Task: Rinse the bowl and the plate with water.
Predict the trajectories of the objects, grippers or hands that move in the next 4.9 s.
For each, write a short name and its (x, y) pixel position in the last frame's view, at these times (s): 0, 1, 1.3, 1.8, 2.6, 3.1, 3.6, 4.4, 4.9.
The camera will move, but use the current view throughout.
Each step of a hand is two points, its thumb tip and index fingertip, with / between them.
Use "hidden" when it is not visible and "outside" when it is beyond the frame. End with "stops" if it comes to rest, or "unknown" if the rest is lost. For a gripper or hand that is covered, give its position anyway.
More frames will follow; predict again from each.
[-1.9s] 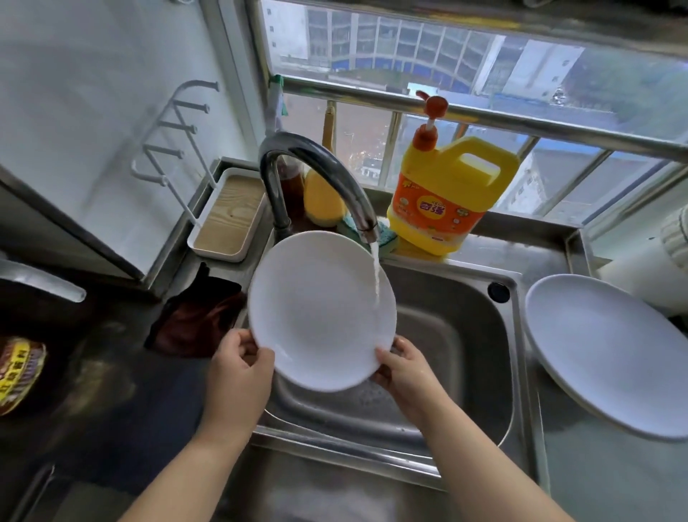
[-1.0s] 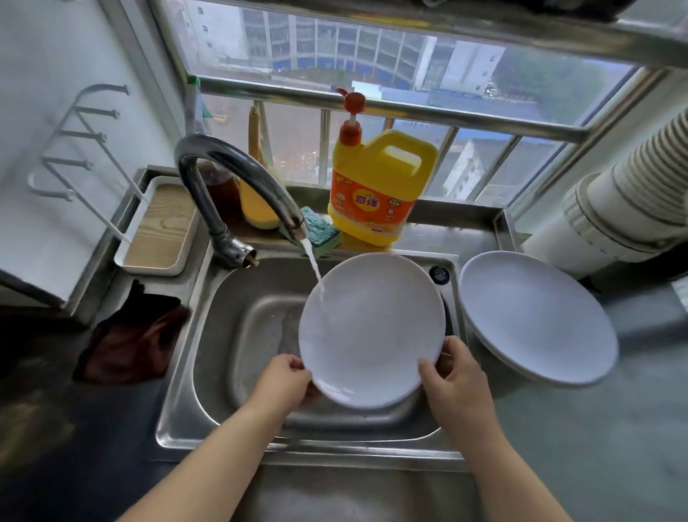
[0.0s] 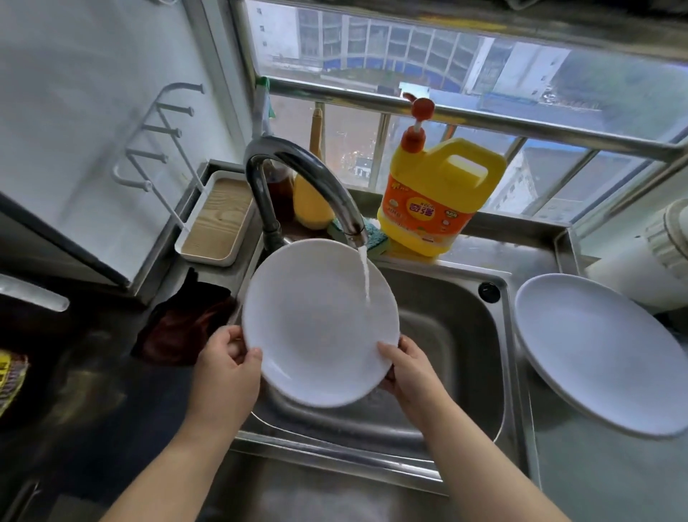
white round plate: (320, 322) (372, 339) (368, 340) (361, 338) (359, 335) (370, 325) (383, 332) (364, 297) (346, 297)
left hand: (257, 344)/(256, 327) (312, 348)/(309, 323) (325, 366)/(314, 328) (320, 357)/(310, 328) (324, 324)/(335, 325) (326, 332)/(335, 322) (339, 342)/(346, 329) (314, 314)/(319, 302) (294, 339)/(294, 328)
right hand: (378, 343)/(373, 337) (417, 367)/(417, 353) (399, 378)/(397, 364) (392, 380)/(390, 367) (419, 370)/(396, 336) (427, 355)/(419, 346) (433, 377)/(423, 363) (410, 346)/(412, 327) (412, 323)/(410, 309)

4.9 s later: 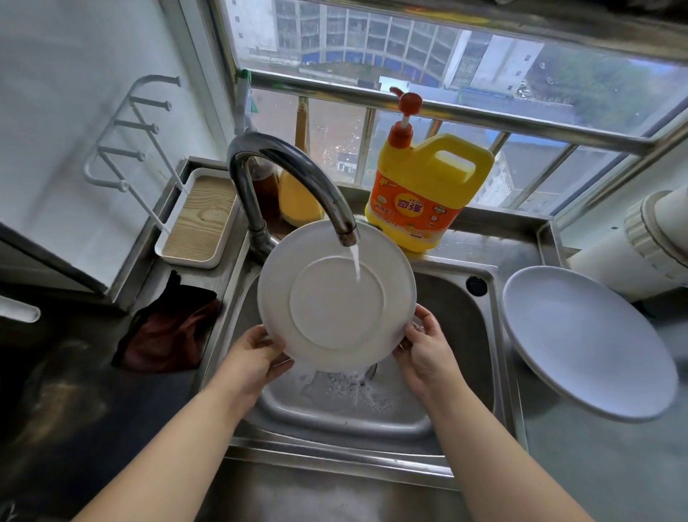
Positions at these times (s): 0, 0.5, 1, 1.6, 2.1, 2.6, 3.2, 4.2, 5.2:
white round plate: (337, 296) (361, 327) (364, 319) (301, 305) (321, 319) (369, 323) (374, 321) (382, 333) (354, 307)
left hand: (284, 340)/(284, 329) (321, 371)/(324, 369) (310, 360)/(313, 356) (242, 347)/(239, 337) (248, 337)/(253, 326) (302, 317)/(319, 318) (312, 318)/(327, 312) (313, 336)/(300, 333) (298, 343)/(300, 326)
right hand: (404, 320)/(401, 305) (432, 337)/(424, 325) (431, 336)/(429, 324) (364, 318)/(359, 304) (390, 338)/(379, 325) (428, 341)/(417, 331) (420, 330)/(410, 322) (421, 347)/(418, 338) (426, 358)/(445, 338)

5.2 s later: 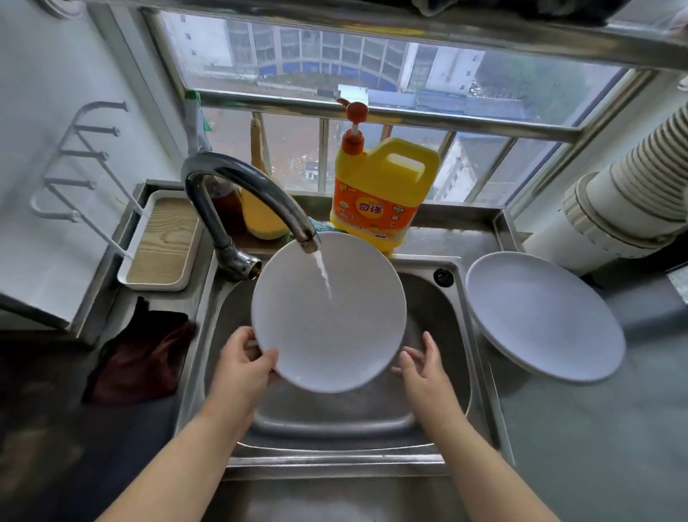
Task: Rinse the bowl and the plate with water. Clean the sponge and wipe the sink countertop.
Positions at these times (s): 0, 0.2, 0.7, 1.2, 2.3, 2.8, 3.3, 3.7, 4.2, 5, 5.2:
white round plate: (329, 312) (312, 315) (360, 342) (417, 325) (536, 314) stops
green dish sponge: (321, 225) (321, 225) (321, 225) (321, 225) (321, 225) (321, 225) (321, 225) (302, 240) (334, 308) (329, 299) (329, 299)
left hand: (274, 353)/(274, 337) (258, 341)/(261, 331) (295, 376)/(297, 376) (325, 367)/(330, 363) (350, 362)/(356, 359) (332, 349)/(339, 346) (253, 320)/(257, 318) (273, 334)/(278, 330) (301, 319)/(291, 304) (323, 286)/(318, 297) (330, 283)/(322, 298)
right hand: (401, 352)/(418, 331) (368, 346)/(359, 346) (415, 335)/(413, 329) (467, 347)/(459, 313) (607, 356)/(624, 362) (428, 326)/(429, 325) (346, 296)/(343, 301) (327, 256)/(317, 226) (343, 308)/(332, 294) (324, 286)/(325, 295) (327, 283)/(323, 298)

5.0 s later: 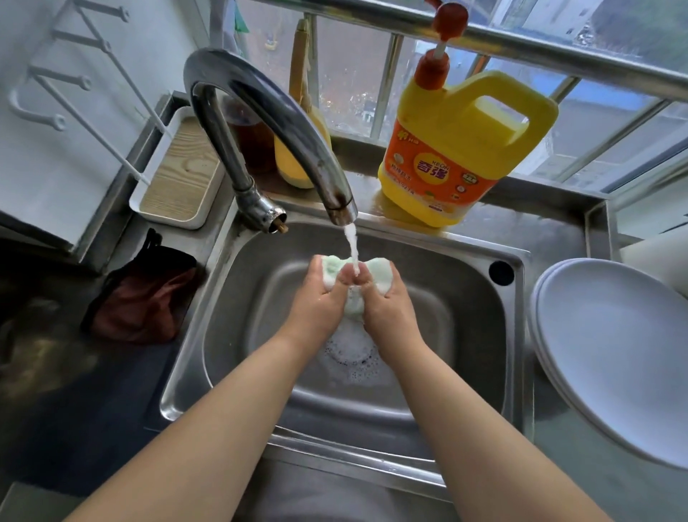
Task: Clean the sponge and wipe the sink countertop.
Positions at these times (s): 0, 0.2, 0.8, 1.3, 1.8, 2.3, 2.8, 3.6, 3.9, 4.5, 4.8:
green dish sponge: (356, 280) (357, 281) (346, 286) (358, 284) (346, 279) (331, 305) (320, 322) (401, 309) (367, 304) (354, 281) (353, 276)
left hand: (353, 261)/(345, 271) (362, 260)/(350, 273) (332, 278)/(334, 258) (354, 260)/(350, 258) (324, 239)/(350, 269) (324, 264)/(328, 284) (306, 277)/(294, 302) (391, 270)/(381, 281) (376, 300)/(375, 288) (350, 255)/(363, 268) (348, 268)/(364, 276)
right hand: (354, 262)/(354, 271) (358, 259)/(350, 274) (353, 275)/(363, 253) (334, 287)/(355, 265) (328, 267)/(337, 285) (333, 265)/(320, 290) (350, 260)/(345, 281) (407, 297)/(408, 298) (388, 296)/(375, 294) (357, 259)/(347, 265) (364, 256)/(343, 271)

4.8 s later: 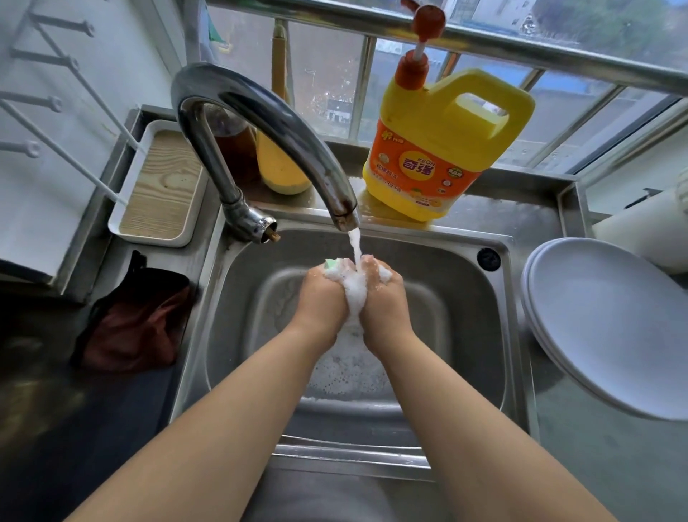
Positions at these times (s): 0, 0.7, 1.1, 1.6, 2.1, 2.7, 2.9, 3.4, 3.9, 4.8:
green dish sponge: (350, 278) (317, 278) (331, 299) (399, 288) (421, 293) (322, 314) (297, 314) (316, 323) (149, 258) (152, 208)
left hand: (346, 270)/(363, 276) (316, 277)/(306, 262) (325, 288)/(319, 274) (364, 292)/(372, 274) (383, 236)/(391, 246) (310, 319)/(305, 304) (290, 327)/(286, 312) (305, 326)/(308, 323) (149, 278)/(146, 263) (171, 227)/(136, 205)
right hand: (360, 257)/(342, 274) (321, 265)/(329, 253) (338, 291)/(346, 267) (400, 300)/(422, 274) (425, 303)/(444, 290) (348, 311)/(356, 291) (329, 310)/(336, 306) (329, 316)/(334, 291) (307, 341)/(305, 332) (346, 291)/(332, 291)

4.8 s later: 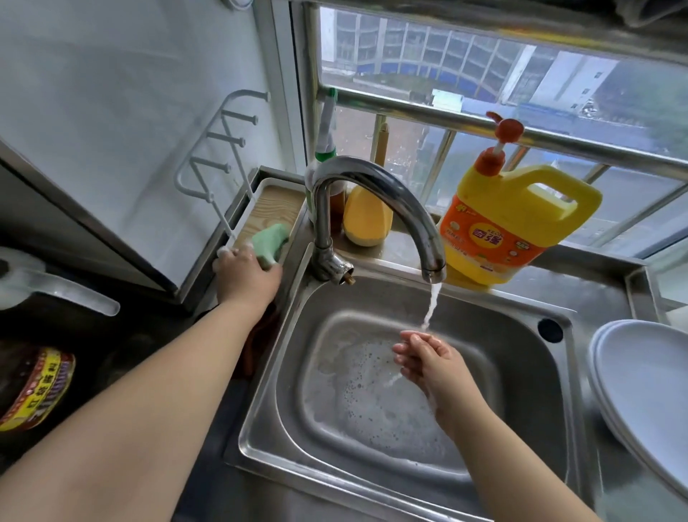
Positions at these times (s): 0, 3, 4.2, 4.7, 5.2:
left hand: (271, 262)/(247, 241) (419, 309)/(425, 311) unknown
right hand: (411, 338)/(398, 336) (422, 325)/(409, 321) (425, 303)/(417, 288) unknown

